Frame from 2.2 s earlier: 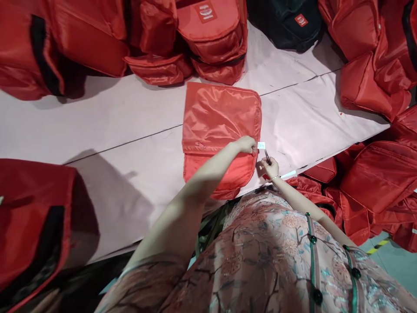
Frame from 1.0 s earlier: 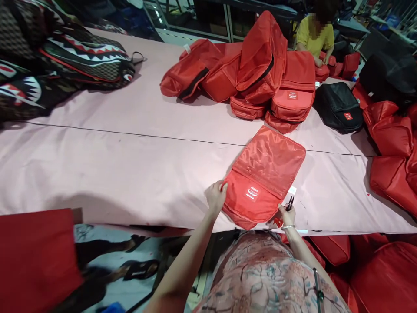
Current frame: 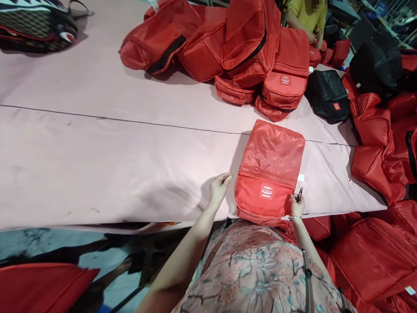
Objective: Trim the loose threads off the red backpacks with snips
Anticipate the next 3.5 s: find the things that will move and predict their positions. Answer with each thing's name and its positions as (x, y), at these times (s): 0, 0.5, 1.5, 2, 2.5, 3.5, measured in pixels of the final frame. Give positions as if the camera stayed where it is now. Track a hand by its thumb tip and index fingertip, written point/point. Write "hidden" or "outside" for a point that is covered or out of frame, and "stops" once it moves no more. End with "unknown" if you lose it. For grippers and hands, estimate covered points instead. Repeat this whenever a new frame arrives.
red backpack panel with white logo: (270, 175) (270, 175) hidden hidden (225, 172) (229, 164)
black thread snips: (296, 197) (286, 196) (290, 206) (296, 210) (280, 172) (273, 175)
left hand: (230, 178)/(231, 177) (236, 170)/(236, 172) unknown

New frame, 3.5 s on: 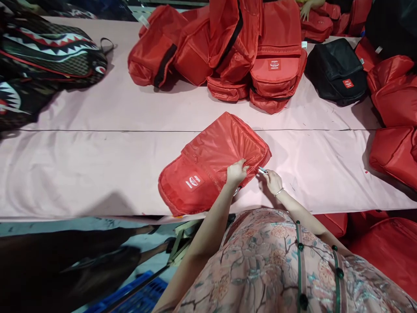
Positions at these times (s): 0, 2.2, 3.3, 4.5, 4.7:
red backpack panel with white logo: (214, 163) (222, 155) (227, 148) stops
black thread snips: (263, 171) (279, 178) (224, 202) stops
left hand: (247, 166)/(245, 160) (214, 200)/(216, 190) (219, 204)/(221, 204) (222, 206)/(225, 206) (226, 212)/(229, 219)
right hand: (265, 174)/(264, 171) (277, 178)/(276, 179) (223, 202)/(230, 209) (224, 202)/(231, 207) (230, 199)/(233, 205)

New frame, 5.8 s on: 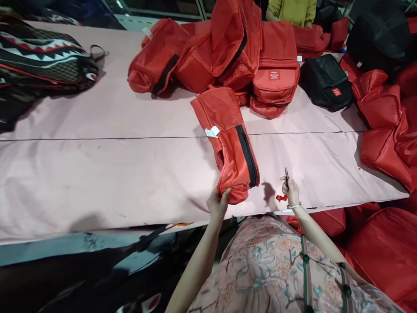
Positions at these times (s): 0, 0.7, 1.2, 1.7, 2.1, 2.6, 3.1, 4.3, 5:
red backpack panel with white logo: (227, 143) (224, 145) (227, 145) (230, 143) (229, 142) (229, 143) (220, 145) (208, 172) (206, 169)
black thread snips: (287, 177) (252, 177) (259, 172) (253, 179) (253, 177) (254, 177) (266, 182) (280, 166) (265, 148)
left hand: (228, 189)/(225, 190) (237, 186)/(229, 180) (246, 180)/(246, 180) (245, 181)/(245, 181) (244, 180)/(244, 181) (243, 181)/(241, 182) (220, 185)/(219, 186) (160, 194)/(164, 185) (241, 143)/(242, 143)
right hand: (290, 177)/(281, 180) (245, 182)/(245, 179) (260, 175)/(256, 175) (254, 181)/(252, 178) (255, 180)/(252, 176) (255, 179)/(253, 175) (259, 180)/(264, 184) (274, 165)/(275, 168) (263, 150)/(263, 145)

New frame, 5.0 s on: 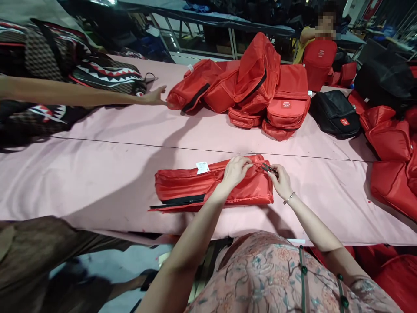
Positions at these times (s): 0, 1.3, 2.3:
black thread snips: (271, 170) (261, 162) (291, 196)
left hand: (250, 164)/(251, 163) (249, 160)/(250, 164) (228, 172)/(228, 173)
right hand: (269, 173)/(270, 168) (264, 162)/(263, 162) (287, 197)/(288, 198)

